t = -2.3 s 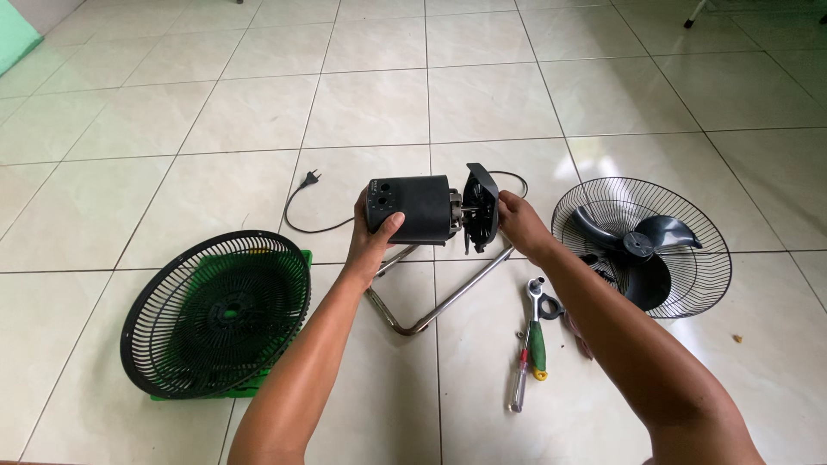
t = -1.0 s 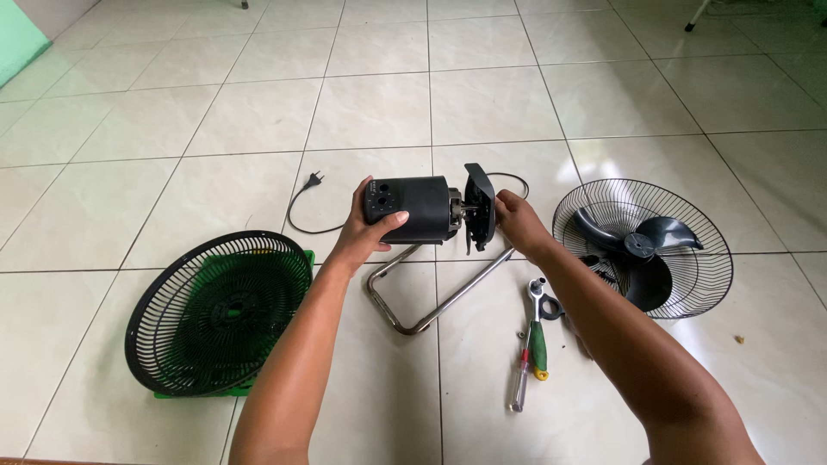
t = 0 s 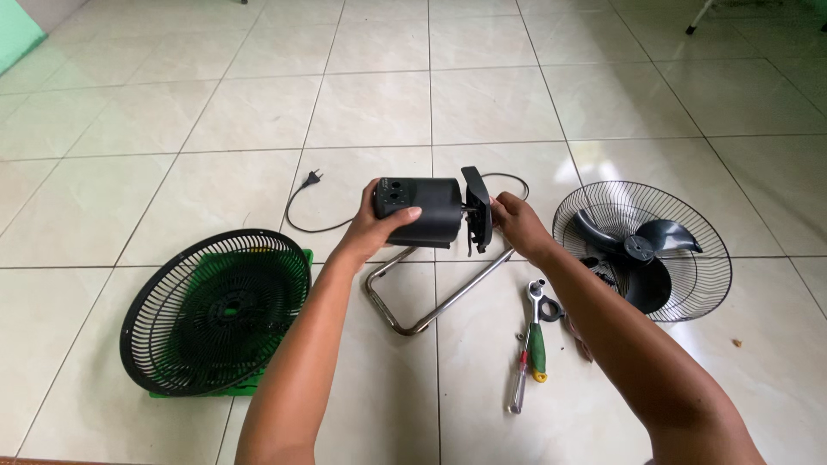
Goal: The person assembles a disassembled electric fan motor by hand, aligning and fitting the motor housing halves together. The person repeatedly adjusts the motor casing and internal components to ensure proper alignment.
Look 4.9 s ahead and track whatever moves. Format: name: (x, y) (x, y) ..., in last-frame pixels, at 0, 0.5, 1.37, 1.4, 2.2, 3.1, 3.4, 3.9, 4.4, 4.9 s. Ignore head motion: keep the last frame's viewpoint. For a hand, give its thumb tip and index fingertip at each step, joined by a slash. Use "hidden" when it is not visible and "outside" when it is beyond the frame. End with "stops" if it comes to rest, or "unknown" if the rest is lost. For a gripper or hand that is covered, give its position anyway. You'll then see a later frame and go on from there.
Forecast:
black cylindrical motor housing: (419, 211) (421, 208) (420, 209) (420, 209) (416, 210) (421, 213) (418, 209) (400, 205) (374, 203) (384, 189)
fan motor on chrome tube stand: (433, 266) (433, 266) (433, 266) (433, 266) (433, 266) (433, 266) (433, 266) (438, 259) (443, 249) (436, 252)
left hand: (414, 212)/(382, 179) (421, 214)/(384, 182) (419, 222)/(381, 176) (419, 223)/(381, 175) (414, 221)/(382, 176) (421, 227)/(383, 185) (415, 225)/(379, 179) (390, 199)/(373, 174) (361, 213)/(333, 188) (361, 193)/(356, 190)
right hand: (488, 196)/(486, 218) (490, 198)/(488, 216) (487, 197)/(486, 216) (487, 197)/(486, 216) (484, 189)/(482, 210) (480, 197)/(483, 217) (486, 195)/(488, 216) (490, 194)/(494, 214) (495, 189)/(502, 213) (486, 201)/(484, 221)

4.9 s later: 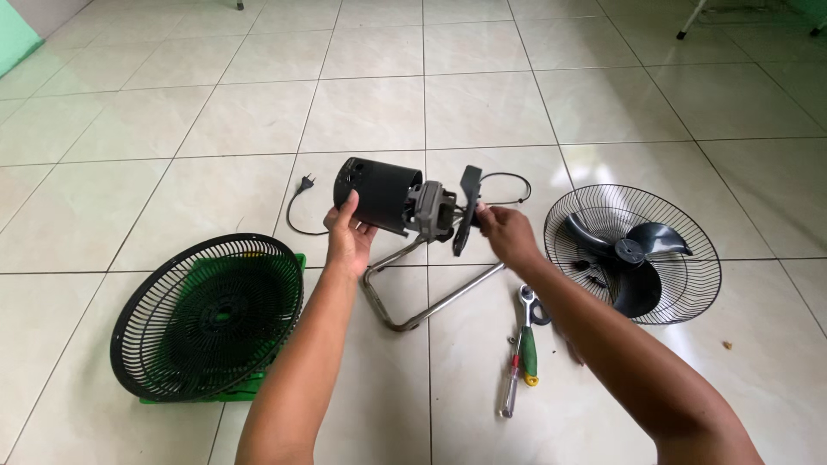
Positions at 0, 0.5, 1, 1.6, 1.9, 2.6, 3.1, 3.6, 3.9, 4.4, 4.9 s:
black cylindrical motor housing: (377, 194) (377, 197) (363, 187) (356, 185) (366, 185) (361, 187) (367, 193) stops
black vented motor front cover: (468, 209) (434, 237) (402, 231) (439, 256) (422, 260) (472, 198) (479, 201) (452, 233) (440, 266) stops
fan motor on chrome tube stand: (429, 256) (415, 272) (410, 269) (403, 269) (408, 269) (413, 264) (408, 266) (407, 267) (413, 268) (407, 266) (403, 263)
left hand: (354, 198)/(350, 194) (372, 195)/(345, 205) (358, 189)/(363, 194) (357, 190)/(335, 209) (361, 185)/(357, 202) (353, 182)/(372, 200) (351, 189)/(372, 211) (361, 194)/(365, 207) (373, 201)/(326, 198) (372, 203)/(330, 193) (387, 240)/(331, 194)
right hand: (478, 205)/(477, 225) (452, 248)/(456, 263) (378, 270)/(434, 210) (436, 297)/(451, 207) (411, 304)/(444, 221) (475, 214)/(486, 171) (500, 199)/(478, 174) (477, 205)/(487, 179) (428, 240)/(430, 236) (424, 220)/(426, 189) (402, 230)/(406, 186)

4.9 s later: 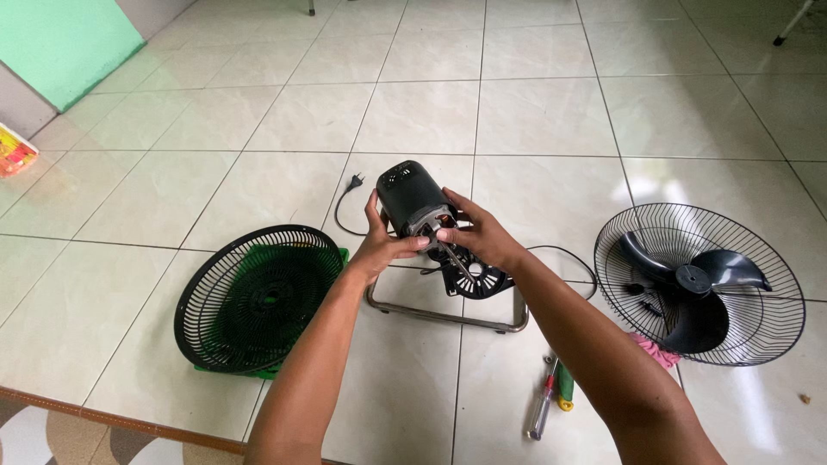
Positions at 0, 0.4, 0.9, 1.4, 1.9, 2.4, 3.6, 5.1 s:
black cylindrical motor housing: (412, 196) (414, 196) (416, 197) (414, 200) (416, 202) (417, 209) (420, 210) (428, 212)
black vented motor front cover: (477, 273) (477, 273) (477, 273) (477, 273) (477, 273) (477, 273) (477, 273) (491, 293)
left hand: (422, 245)/(374, 194) (427, 241)/(376, 178) (427, 239)/(389, 177) (425, 231)/(391, 182) (428, 230)/(392, 186) (436, 252)/(391, 191) (440, 254)/(386, 188) (422, 211)/(386, 203)
right hand: (438, 236)/(447, 191) (437, 234)/(448, 187) (438, 229)/(446, 191) (437, 230)/(444, 194) (440, 229)/(447, 201) (437, 238)/(439, 194) (434, 229)/(454, 198) (500, 268)/(480, 253)

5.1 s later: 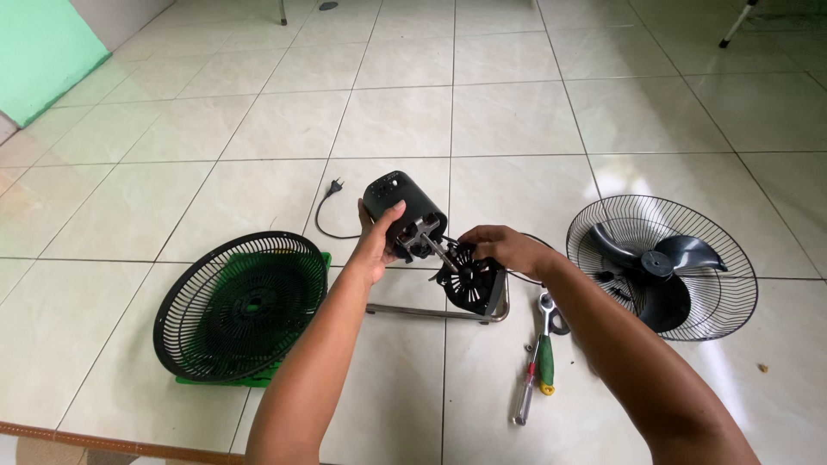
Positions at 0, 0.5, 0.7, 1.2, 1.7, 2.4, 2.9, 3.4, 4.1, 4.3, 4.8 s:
black cylindrical motor housing: (404, 208) (403, 207) (406, 208) (402, 206) (403, 213) (419, 204) (420, 204) (422, 204) (423, 207) (429, 202) (446, 203)
black vented motor front cover: (470, 278) (454, 275) (446, 278) (444, 273) (475, 255) stops
fan motor on chrome tube stand: (425, 271) (425, 267) (427, 269) (425, 268) (422, 274) (426, 260) (427, 259) (429, 259) (433, 262) (439, 258) (455, 261)
left hand: (399, 206)/(363, 202) (395, 204)/(370, 199) (399, 209)/(364, 204) (400, 204)/(357, 199) (403, 207)/(376, 190) (418, 217)/(381, 179) (423, 224)/(388, 177) (429, 215)/(388, 180) (433, 210)/(390, 178) (438, 208)/(390, 172) (466, 216)/(399, 156)
right hand: (477, 257)/(458, 245) (464, 245)/(448, 233) (462, 248)/(447, 234) (453, 236)/(448, 212) (442, 255)/(438, 249) (470, 212)/(469, 207) (470, 209)/(469, 207) (474, 209)/(470, 205) (472, 212)/(470, 209) (475, 209)/(473, 209) (498, 230)/(480, 218)

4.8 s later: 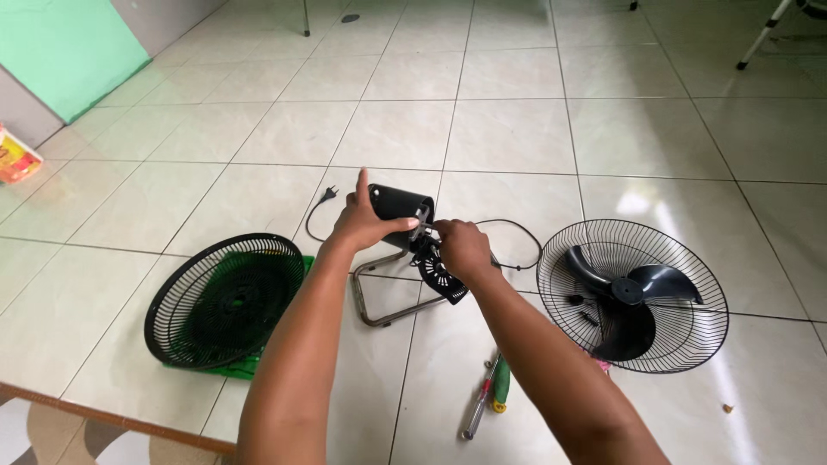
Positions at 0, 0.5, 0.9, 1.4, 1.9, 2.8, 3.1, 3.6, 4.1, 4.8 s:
black cylindrical motor housing: (399, 213) (392, 207) (394, 205) (388, 204) (388, 206) (383, 210) (383, 211) (385, 210) (386, 206) (379, 210)
black vented motor front cover: (441, 270) (441, 270) (441, 270) (441, 270) (451, 258) (444, 230) (451, 238) (452, 241) (454, 234) (415, 218)
fan motor on chrome tube stand: (404, 269) (397, 268) (397, 267) (389, 265) stops
left hand: (415, 226)/(358, 167) (418, 232)/(354, 169) (408, 230)/(369, 163) (399, 228)/(393, 187) (400, 224)/(392, 186) (399, 234)/(390, 187) (398, 231)/(390, 188) (398, 233)/(392, 188) (401, 232)/(394, 187) (395, 254)/(393, 186)
right hand: (449, 241)/(434, 230) (435, 230)/(433, 226) (435, 228)/(431, 229) (462, 207)/(443, 214) (473, 246)/(472, 242) (445, 198)/(452, 201) (460, 206)/(463, 212) (456, 202)/(464, 204) (461, 194)/(466, 198) (412, 252)/(426, 191)

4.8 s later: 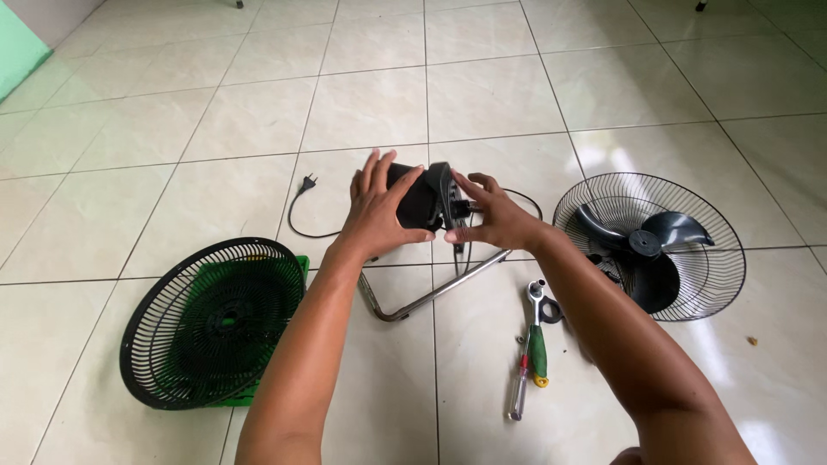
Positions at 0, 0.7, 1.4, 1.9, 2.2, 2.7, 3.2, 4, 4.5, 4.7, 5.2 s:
left hand: (430, 243)/(420, 167) (394, 190)/(372, 169) (396, 185)/(383, 173) (398, 189)/(385, 167) (401, 189)/(371, 158) (398, 188)/(371, 160) (359, 202)/(339, 193) (398, 267)/(387, 273) (397, 266)/(383, 271) (384, 230)/(371, 224) (401, 215)/(374, 177)
right hand: (449, 240)/(455, 169) (440, 234)/(457, 178) (452, 232)/(476, 209) (443, 243)/(462, 194) (433, 245)/(460, 199) (441, 238)/(458, 197) (451, 226)/(464, 191) (410, 222)/(463, 204) (419, 224)/(473, 212) (422, 233)/(474, 201) (453, 248)/(472, 193)

